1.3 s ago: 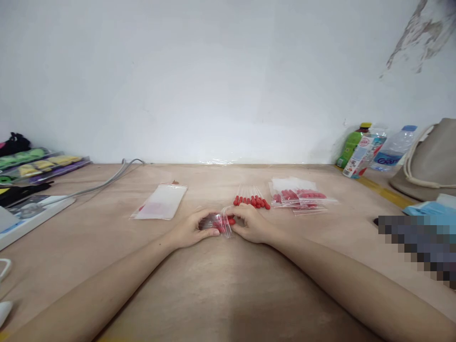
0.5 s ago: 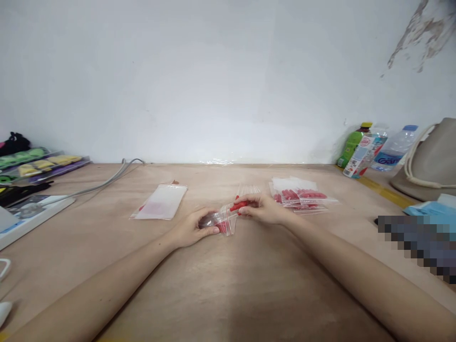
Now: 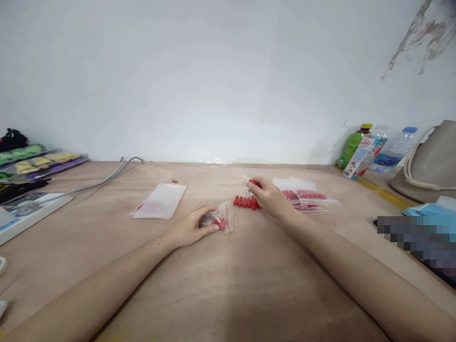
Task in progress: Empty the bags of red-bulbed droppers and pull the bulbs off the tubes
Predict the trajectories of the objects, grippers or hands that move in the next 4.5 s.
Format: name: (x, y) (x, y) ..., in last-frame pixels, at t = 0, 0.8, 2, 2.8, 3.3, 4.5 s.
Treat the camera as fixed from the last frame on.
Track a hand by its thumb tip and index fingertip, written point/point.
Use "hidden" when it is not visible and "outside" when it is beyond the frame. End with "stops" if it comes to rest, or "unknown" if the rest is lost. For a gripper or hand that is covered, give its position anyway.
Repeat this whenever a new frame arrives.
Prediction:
clear zip bag: (217, 219) (217, 219) (220, 228) (221, 228) (221, 221) (216, 224)
bunch of red-bulbed droppers: (252, 182) (242, 196) hidden hidden hidden hidden
bunch of red-bulbed droppers: (217, 223) (217, 223) (223, 232) (230, 229) (246, 202) (230, 197)
left hand: (219, 226)/(219, 209) (219, 226)/(219, 209) (224, 237)/(227, 214) (224, 239)/(227, 215) (223, 244)/(229, 213) (225, 195)/(221, 193)
right hand: (252, 188)/(246, 187) (244, 196)/(239, 203) (233, 230)/(232, 227) (234, 237)/(233, 230) (251, 206)/(247, 199) (234, 192)/(228, 193)

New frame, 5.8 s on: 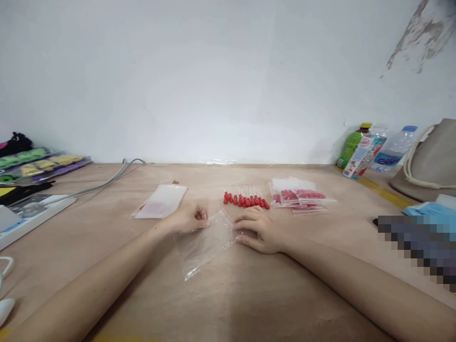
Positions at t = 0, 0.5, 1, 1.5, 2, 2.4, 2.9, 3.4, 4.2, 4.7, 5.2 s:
clear zip bag: (207, 242) (162, 202) (167, 202) stops
clear zip bag: hidden hidden hidden (204, 195) (224, 237) (221, 243) (218, 247) (219, 245) (217, 249) (217, 246) (220, 239)
left hand: (212, 223)/(205, 222) (165, 189)/(153, 197) unknown
right hand: (238, 241)/(233, 233) (240, 233)/(238, 230) (241, 230)/(238, 229) (242, 228)/(238, 228) (244, 225)/(237, 223) (238, 230)/(244, 234) (238, 235)/(242, 241) (239, 229)/(246, 240) (242, 229)/(240, 232) (244, 231)/(242, 237) (240, 227)/(237, 231)

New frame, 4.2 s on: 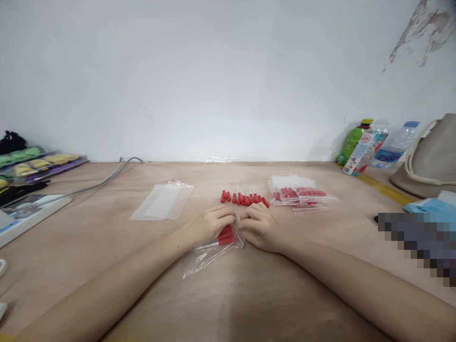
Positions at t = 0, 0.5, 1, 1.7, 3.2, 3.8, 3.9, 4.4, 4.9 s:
clear zip bag: (216, 248) (216, 245) (219, 238) (223, 231) (228, 228) stops
bunch of red-bulbed droppers: hidden hidden hidden (232, 225) (266, 186) (264, 195) stops
bunch of red-bulbed droppers: hidden hidden hidden (228, 233) (231, 230) (230, 230) (231, 230) (232, 228) (242, 218)
left hand: (230, 222)/(235, 225) (228, 225)/(231, 233) (225, 227)/(232, 217) (228, 239)/(231, 216) (228, 237)/(230, 217) stops
right hand: (242, 227)/(240, 231) (243, 230)/(241, 236) (240, 226)/(236, 229) (231, 233)/(233, 223) (271, 190)/(263, 188) (259, 199)/(258, 202) (251, 212)/(251, 215) (235, 239)/(236, 224) (245, 230)/(236, 218)

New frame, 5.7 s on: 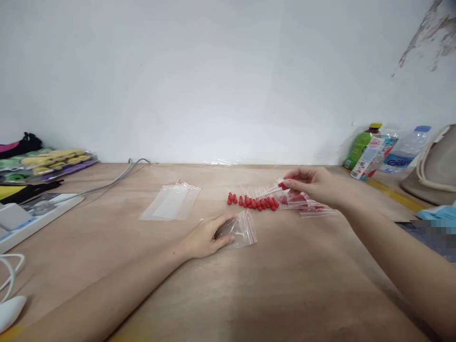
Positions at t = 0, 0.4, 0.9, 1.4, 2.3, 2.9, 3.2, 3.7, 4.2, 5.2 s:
clear zip bag: (236, 231) (236, 229) (236, 230) (238, 230) (225, 237) (172, 203) stops
clear zip bag: hidden hidden hidden (317, 198) (315, 198) (308, 194) (307, 199) (262, 245) (255, 243) (256, 247)
bunch of red-bulbed droppers: (281, 185) (271, 195) (272, 199) (272, 199) (272, 200) (272, 200) (272, 200) (272, 200) hidden hidden
left hand: (234, 237)/(239, 217) (233, 237)/(240, 217) (234, 237)/(241, 217) (234, 240)/(242, 219) (220, 225)/(218, 217) (166, 196)/(161, 190) (197, 195)/(193, 188) (237, 229)/(240, 215) (238, 231)/(232, 211) (242, 237)/(232, 217)
right hand: (281, 183)/(283, 184) (272, 197)/(266, 197) (275, 189)/(269, 190) (254, 201)/(250, 197) (296, 201)/(290, 190) (331, 190)/(327, 193) (332, 200)/(324, 201) (245, 231)/(235, 216) (243, 231)/(233, 227) (239, 227)/(233, 232)

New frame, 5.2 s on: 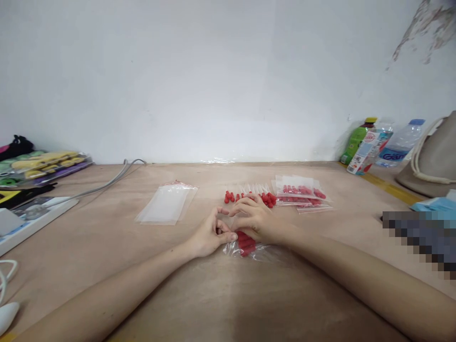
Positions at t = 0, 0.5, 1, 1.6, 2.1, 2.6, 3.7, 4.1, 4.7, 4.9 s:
clear zip bag: (254, 245) (253, 246) (253, 251) (249, 242) (249, 237) (250, 235) (246, 231) stops
bunch of red-bulbed droppers: hidden hidden hidden (241, 230) (241, 228) (242, 231) (228, 225) (223, 223) (198, 190) (214, 196)
bunch of red-bulbed droppers: hidden hidden hidden (241, 245) (241, 243) (242, 242) (242, 237) stops
left hand: (240, 236)/(229, 216) (239, 235)/(230, 214) (236, 229)/(235, 216) (224, 226)/(225, 221) (234, 228)/(240, 226) (240, 234)/(246, 228) (231, 234)/(241, 223) (224, 226)/(229, 226) (197, 192)/(200, 190) (215, 200)/(217, 197)
right hand: (236, 226)/(231, 231) (236, 227)/(230, 230) (238, 226)/(230, 231) (250, 229)/(244, 226) (263, 244)/(257, 226) (263, 235)/(259, 225) stops

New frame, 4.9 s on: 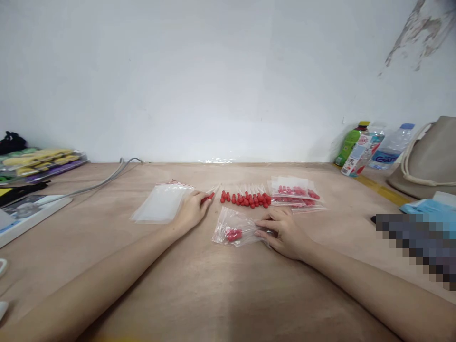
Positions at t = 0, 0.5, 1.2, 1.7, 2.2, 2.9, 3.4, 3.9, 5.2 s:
bunch of red-bulbed droppers: (236, 235) (236, 235) (236, 235) (236, 238) (235, 238) (216, 226) (198, 184) (212, 193) (211, 196)
left hand: (211, 199)/(212, 197) (212, 200)/(208, 189) (215, 205)/(212, 192) (219, 231)/(225, 228) (232, 244)/(240, 236) (215, 228)/(223, 223) (199, 188)/(199, 184) (223, 196)/(222, 194) (209, 199)/(210, 194)
right hand: (258, 233)/(254, 226) (258, 233)/(254, 227) (258, 234)/(254, 227) (259, 236)/(250, 225) (263, 246)/(251, 221) (264, 252)/(250, 222) stops

